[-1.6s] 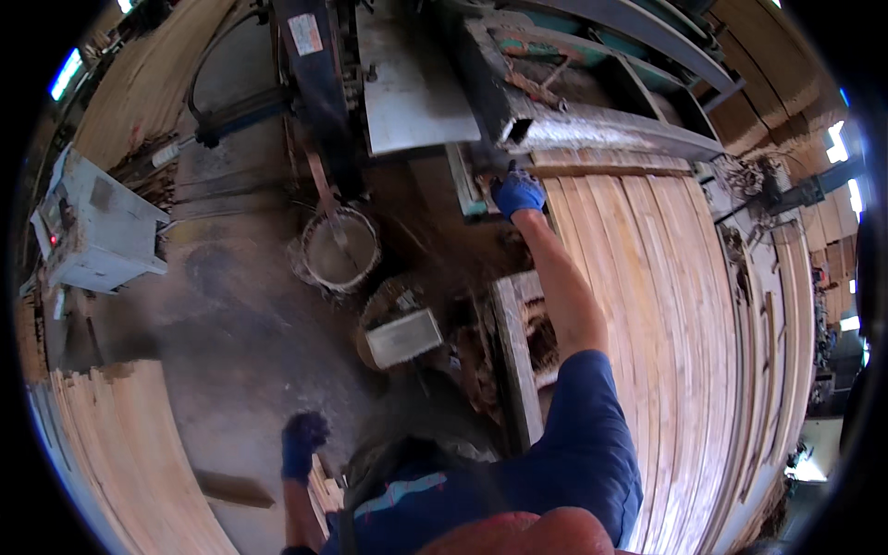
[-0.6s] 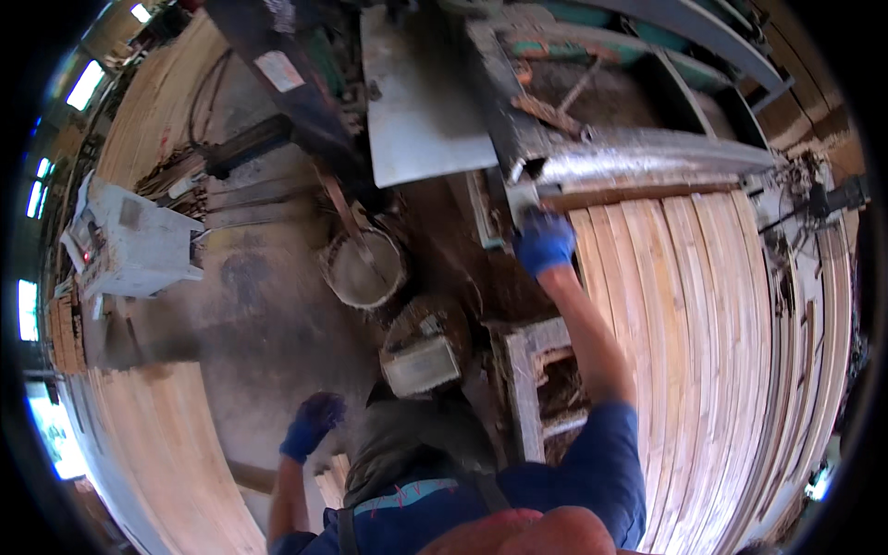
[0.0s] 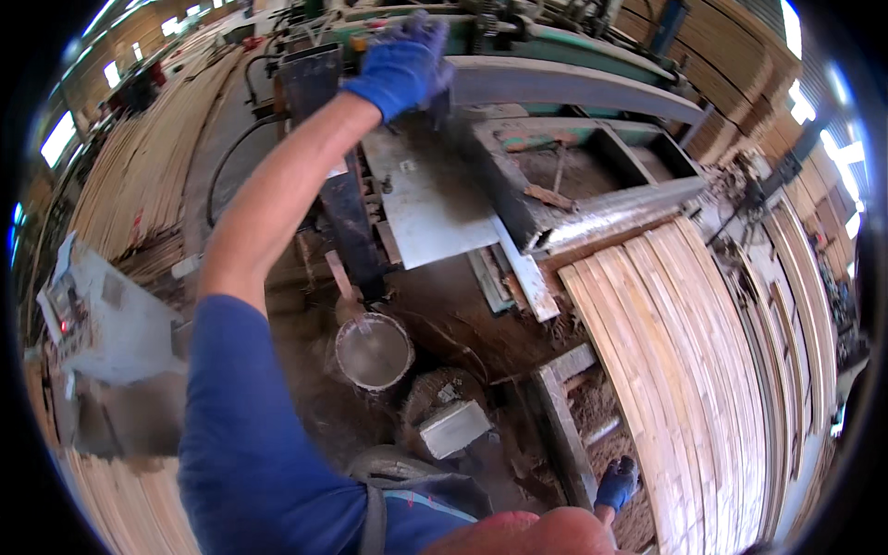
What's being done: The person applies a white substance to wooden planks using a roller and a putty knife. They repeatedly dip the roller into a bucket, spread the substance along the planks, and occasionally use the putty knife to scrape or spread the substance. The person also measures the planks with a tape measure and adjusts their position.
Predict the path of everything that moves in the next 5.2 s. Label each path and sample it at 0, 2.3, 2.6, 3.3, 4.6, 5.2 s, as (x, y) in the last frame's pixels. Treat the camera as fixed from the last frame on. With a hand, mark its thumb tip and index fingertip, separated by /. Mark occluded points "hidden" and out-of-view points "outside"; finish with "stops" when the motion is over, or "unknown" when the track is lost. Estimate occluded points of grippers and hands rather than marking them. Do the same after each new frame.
panel of joined wooden planks: (680, 361) (683, 384) (681, 348) (699, 320) (676, 374) (676, 359)
right hand: (616, 463)/(626, 461) (630, 459)/(637, 462) (636, 441)/(643, 450) (629, 367)/(633, 378) (633, 453)/(640, 458) (617, 391)/(624, 397)

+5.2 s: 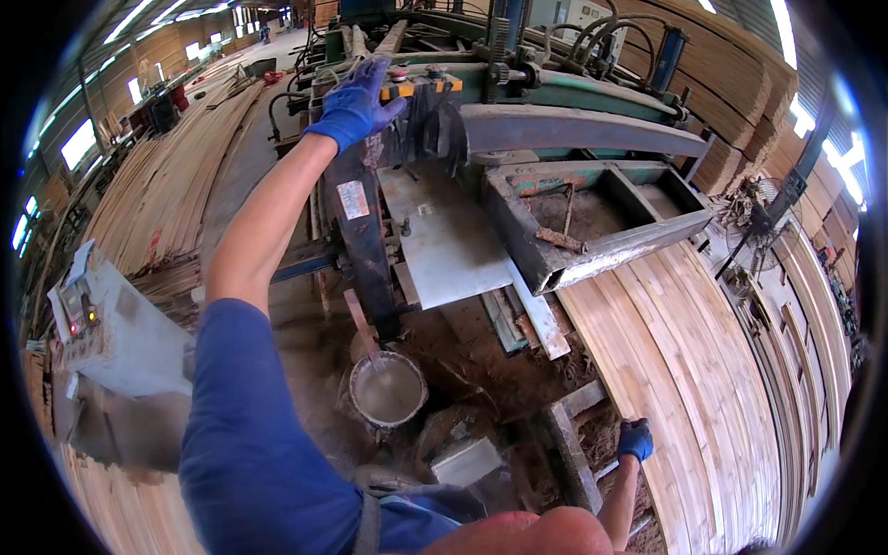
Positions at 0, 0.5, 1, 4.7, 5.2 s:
panel of joined wooden planks: (687, 388) (690, 400) (698, 436) (691, 424) (702, 425)
right hand: (627, 423)/(634, 428) (634, 449)/(640, 449) (644, 475)/(652, 478) (641, 481)/(649, 486) (627, 429)/(633, 434)

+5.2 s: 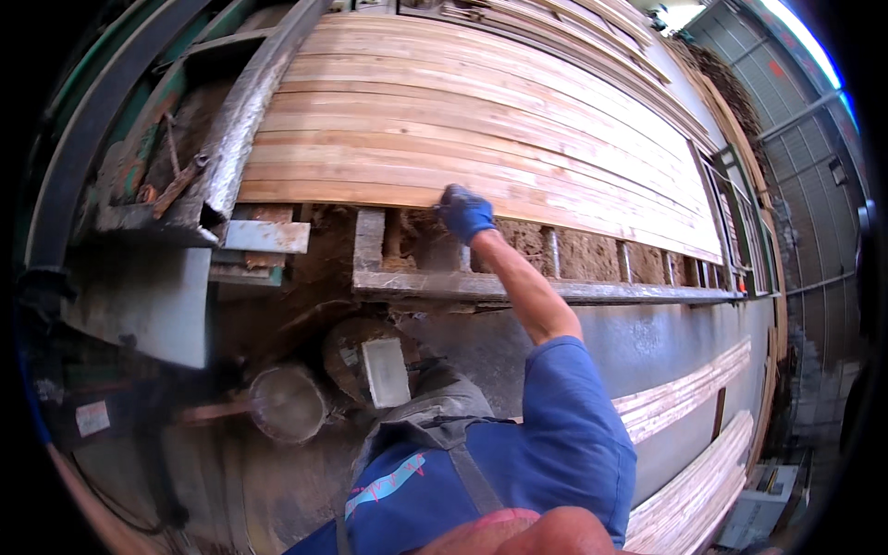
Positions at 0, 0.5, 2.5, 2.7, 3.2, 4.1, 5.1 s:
panel of joined wooden planks: (506, 132) (472, 125) hidden hidden hidden (490, 102) (490, 102)
right hand: (441, 205)/(453, 201) (389, 207)/(391, 194) (293, 520)/(286, 514) outside unknown

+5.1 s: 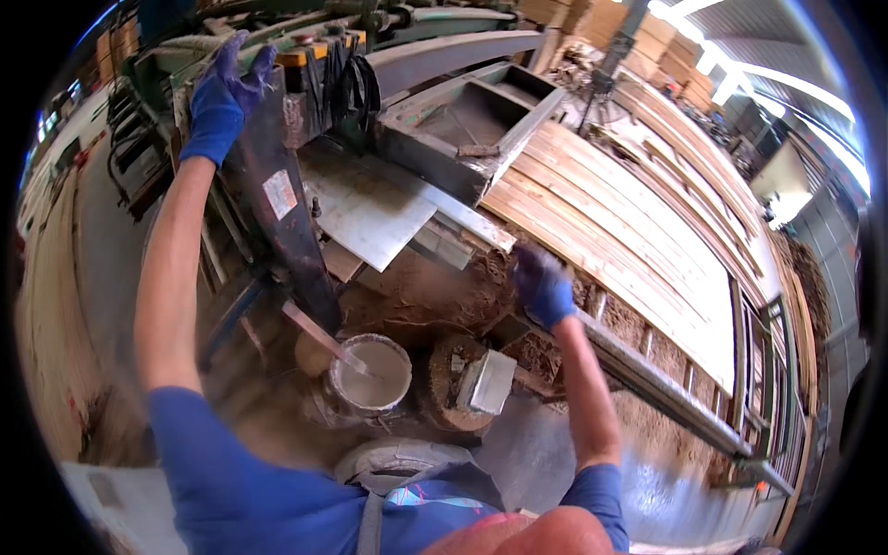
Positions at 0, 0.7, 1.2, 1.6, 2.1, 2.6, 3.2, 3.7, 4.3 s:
tape measure with yellow blade: hidden hidden (459, 112) (456, 114) (452, 117) (608, 288) (671, 394) (672, 392) (697, 456)
left hand: (248, 50)/(236, 29) (177, 83)/(177, 66) (197, 79)/(197, 59) (226, 55)/(218, 49) (196, 88)/(194, 72) (506, 266)/(509, 247) (665, 397)/(658, 392) (673, 382)/(667, 389) (699, 298)/(702, 318)
right hand: (515, 267)/(518, 252) (449, 125)/(446, 122) (455, 110)/(457, 111) (415, 128)/(412, 122) (453, 130)/(452, 98) (604, 301)/(619, 252) (673, 396)/(670, 386) (670, 393)/(675, 380) (695, 455)/(697, 449)

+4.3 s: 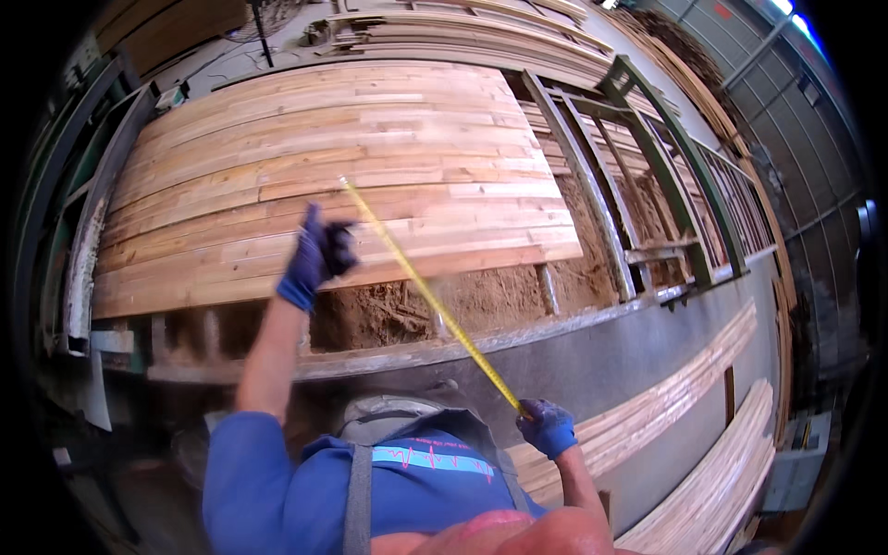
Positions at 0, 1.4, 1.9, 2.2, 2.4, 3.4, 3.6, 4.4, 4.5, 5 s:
tape measure with yellow blade: (530, 413) (508, 171) (532, 290) (529, 289) (528, 291) (526, 291) (526, 292) (505, 273) (496, 272) (309, 380)
left hand: (320, 209)/(353, 232) (463, 278)/(478, 285) (455, 275)/(469, 284) (453, 272)/(468, 281) (453, 272)/(464, 281) (452, 271)/(464, 281) (450, 272)/(460, 281) (457, 276)/(471, 281) (432, 301)/(446, 300) (296, 466)/(302, 453)
right hand: (522, 415)/(524, 401) (499, 166)/(503, 173) (525, 288)/(529, 279) (526, 287)/(525, 279) (524, 289)/(525, 280) (521, 291)/(522, 284) (521, 292)/(523, 283) (501, 260)/(497, 248) (491, 262)/(487, 244) (290, 368)/(287, 365)

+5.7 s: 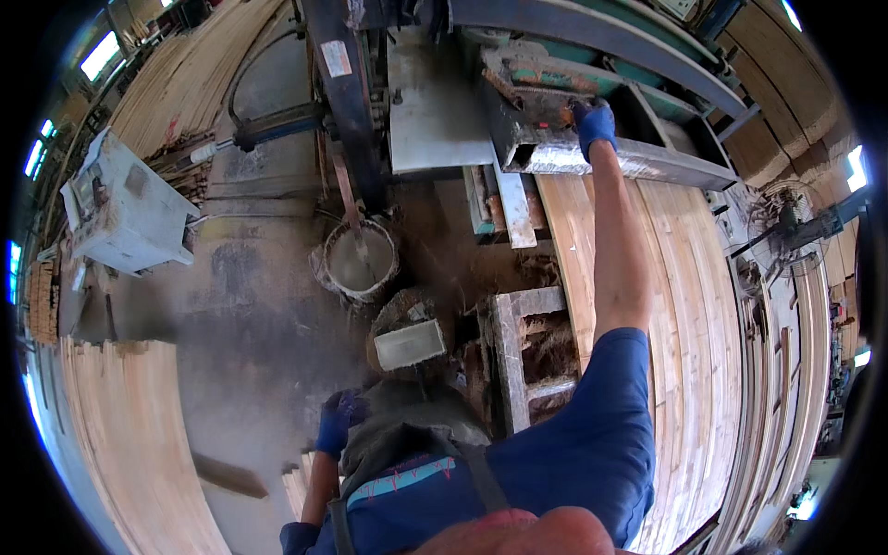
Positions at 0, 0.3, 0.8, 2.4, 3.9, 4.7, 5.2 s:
putty knife: hidden hidden hidden (513, 544) (628, 527) (440, 445) (409, 456)
left hand: (348, 396)/(357, 396) (350, 366)/(358, 367) (394, 328)/(405, 321) (458, 46)/(475, 27) (440, 463)/(447, 452) (280, 399)/(285, 393) (236, 457)/(240, 462)
right hand: (571, 103)/(581, 98) (538, 207)/(533, 193) (400, 428)/(407, 424) (513, 545)/(519, 544) (631, 543)/(632, 542) (459, 477)/(457, 466) (419, 481)/(423, 473)

